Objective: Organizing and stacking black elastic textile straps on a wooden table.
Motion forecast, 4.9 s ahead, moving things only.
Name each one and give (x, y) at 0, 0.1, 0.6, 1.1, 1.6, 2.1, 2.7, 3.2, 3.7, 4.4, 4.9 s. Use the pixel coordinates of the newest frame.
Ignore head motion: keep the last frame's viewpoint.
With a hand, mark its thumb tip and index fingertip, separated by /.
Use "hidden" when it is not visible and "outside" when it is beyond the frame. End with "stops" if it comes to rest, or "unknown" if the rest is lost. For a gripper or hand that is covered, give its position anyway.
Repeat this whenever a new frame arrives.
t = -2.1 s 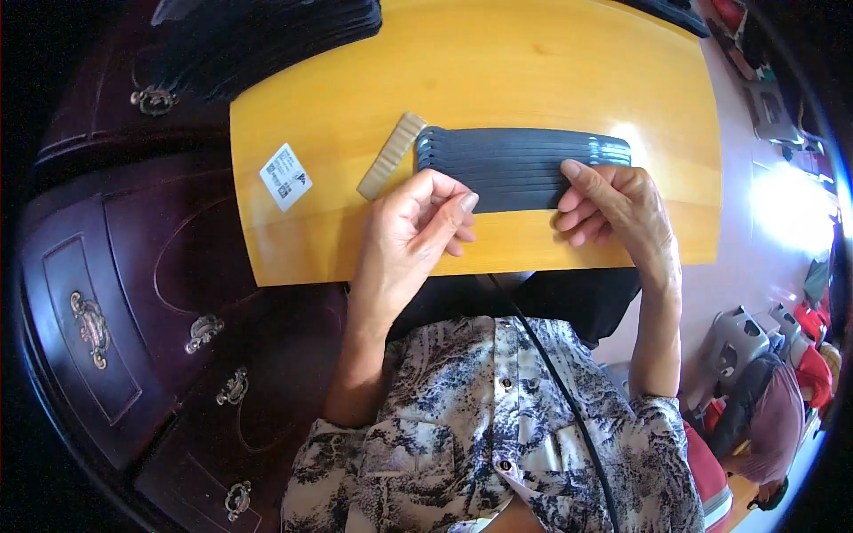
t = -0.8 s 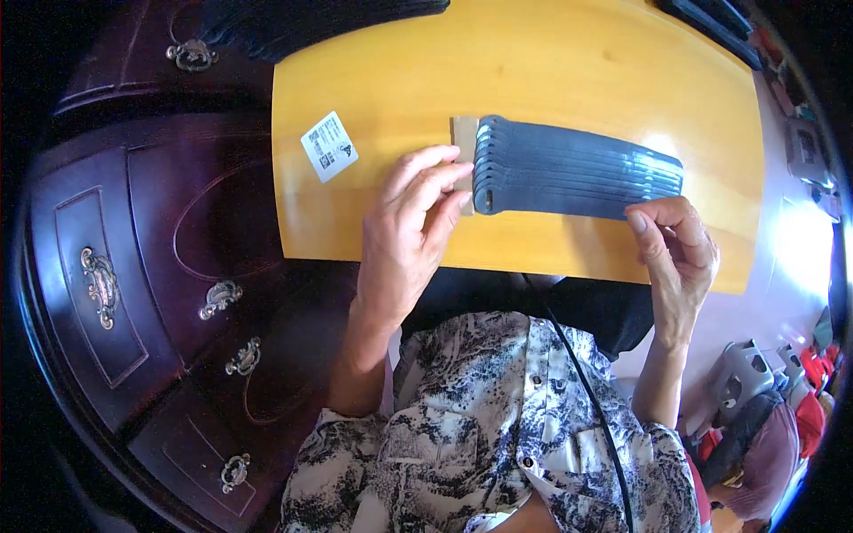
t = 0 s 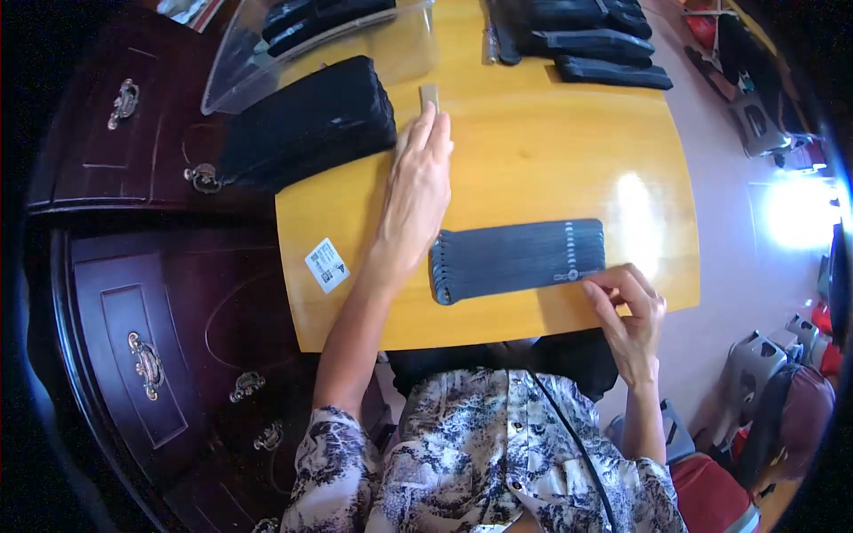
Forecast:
flat row of overlapping black straps: (520, 257) (532, 255) (520, 263) (521, 256) (522, 250) (522, 247) (522, 261) (515, 259) (524, 254) (538, 250) (507, 292)
left hand: (448, 162)/(452, 119) (513, 255)/(503, 190) (511, 266)/(512, 210) (363, 322)/(318, 252) (392, 342)/(355, 264) (499, 247)/(482, 196) (543, 254)/(536, 198) (535, 253)/(533, 201) unknown
right hand: (593, 288)/(598, 284) (578, 278)/(581, 250) (533, 251)/(542, 201) (453, 310)/(443, 237) (404, 286)/(384, 231) (495, 250)/(487, 198) (538, 238)/(542, 186) (576, 278)/(576, 225) (591, 261)/(595, 217) (589, 248)/(599, 235) (548, 362)/(536, 347)

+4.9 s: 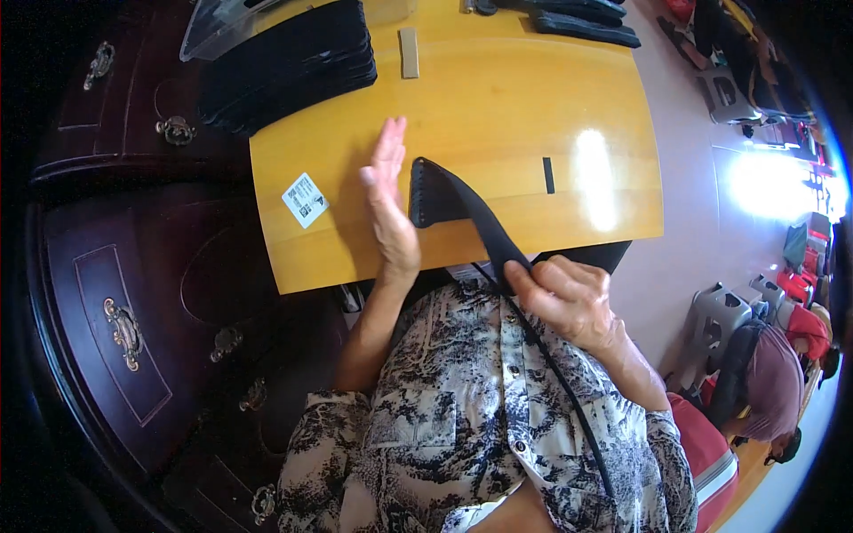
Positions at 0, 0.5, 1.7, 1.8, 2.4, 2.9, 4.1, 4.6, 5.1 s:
flat row of overlapping black straps: (482, 220) (432, 311) (360, 288) (363, 283) (272, 236) (278, 164) (308, 145) stops
left hand: (362, 170)/(392, 119) (317, 242)/(333, 195) (299, 252)/(318, 220) (307, 253)/(314, 219) (278, 247)/(257, 199) (257, 163)/(269, 184) (265, 155)/(263, 150) stops
right hand: (527, 287)/(516, 272) (498, 357)/(479, 365) (508, 302)/(501, 298) (506, 295)/(499, 292) (455, 215)/(439, 202) (394, 121)/(405, 114) (388, 116)/(405, 98) stops

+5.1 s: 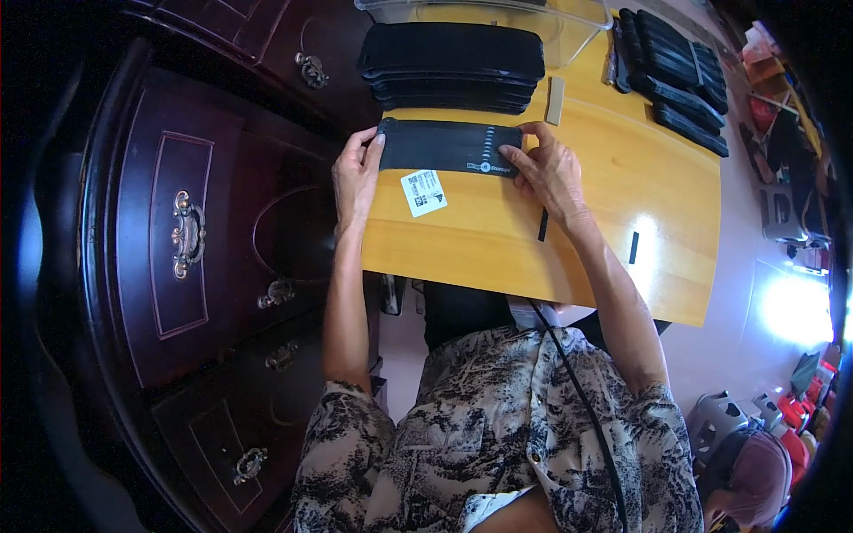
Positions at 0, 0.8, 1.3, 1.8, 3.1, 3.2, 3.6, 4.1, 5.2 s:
narrow bundle of black straps: hidden hidden (684, 100) (684, 100) (685, 111) (690, 113) (689, 107) (684, 126) (688, 103)
left hand: (380, 137)/(380, 132) (369, 136)/(376, 132) (428, 154)/(416, 117) (421, 160)/(410, 119) (628, 230)/(629, 205) (647, 223)/(649, 202) (703, 142)/(710, 121) (693, 155)/(700, 141) (696, 136)/(691, 114)
right hand: (505, 148)/(520, 138) (522, 136)/(523, 139) (478, 158)/(500, 152) (511, 163)/(523, 154) (738, 138)/(736, 132) (743, 143)/(740, 138) (739, 140)/(735, 136) (725, 166)/(726, 155) (717, 122)/(721, 107)

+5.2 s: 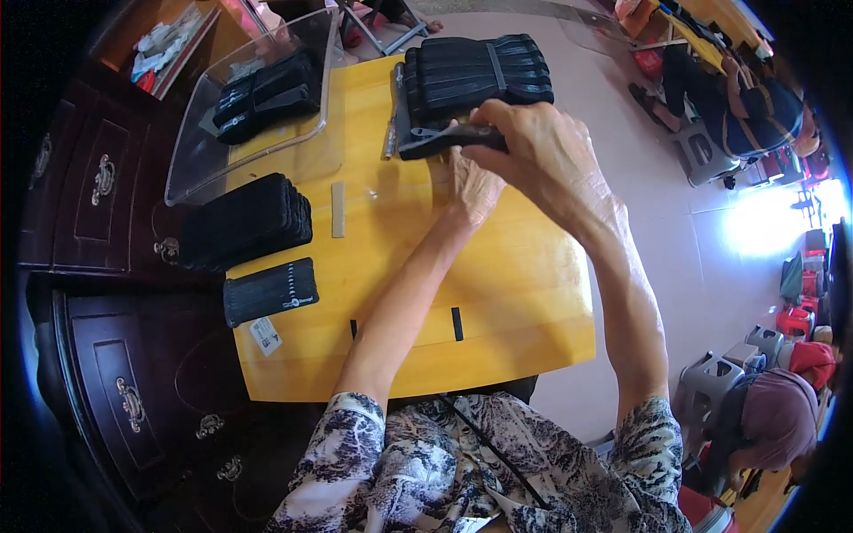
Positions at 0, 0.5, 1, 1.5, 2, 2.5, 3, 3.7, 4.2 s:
narrow bundle of black straps: (467, 137) (518, 218) (436, 280) (428, 473) (465, 521) outside (446, 501) (407, 434) (401, 438)
left hand: (514, 153)/(503, 132) (525, 160)/(504, 111) (365, 255)/(420, 202) (408, 461)/(467, 446) outside outside outside/(473, 497) (384, 443)/(420, 409) (368, 429)/(408, 424)
right hand: (479, 150)/(488, 124) (562, 258)/(560, 233) (489, 320)/(446, 331) (445, 518)/(464, 491) (463, 498)/(463, 486) (473, 512)/(461, 495) (437, 485)/(440, 472) (409, 456)/(421, 426) (412, 456)/(408, 471)

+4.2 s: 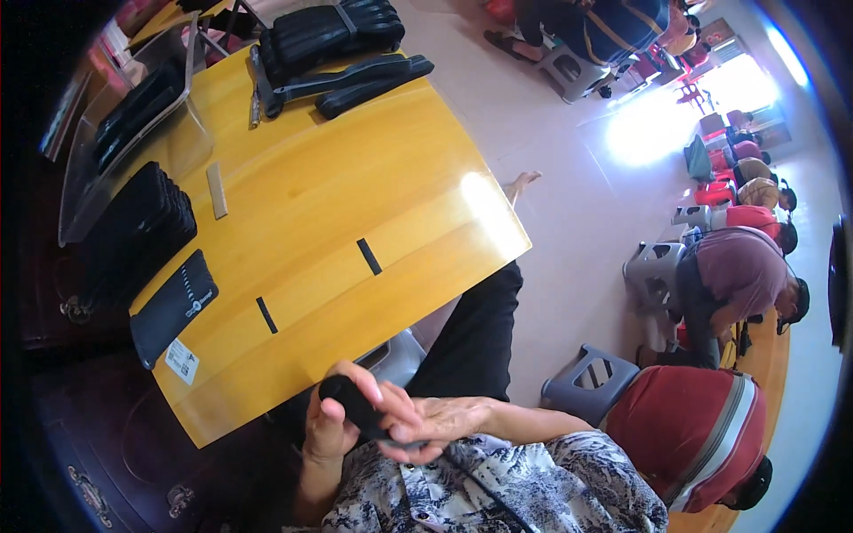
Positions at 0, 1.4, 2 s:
narrow bundle of black straps: (367, 413) (340, 371) (357, 341)
left hand: (318, 409)/(367, 391) (331, 364)/(331, 328) (348, 354)/(373, 326)
right hand: (390, 431)/(397, 456) (374, 400)/(368, 395) (397, 374)/(387, 395)

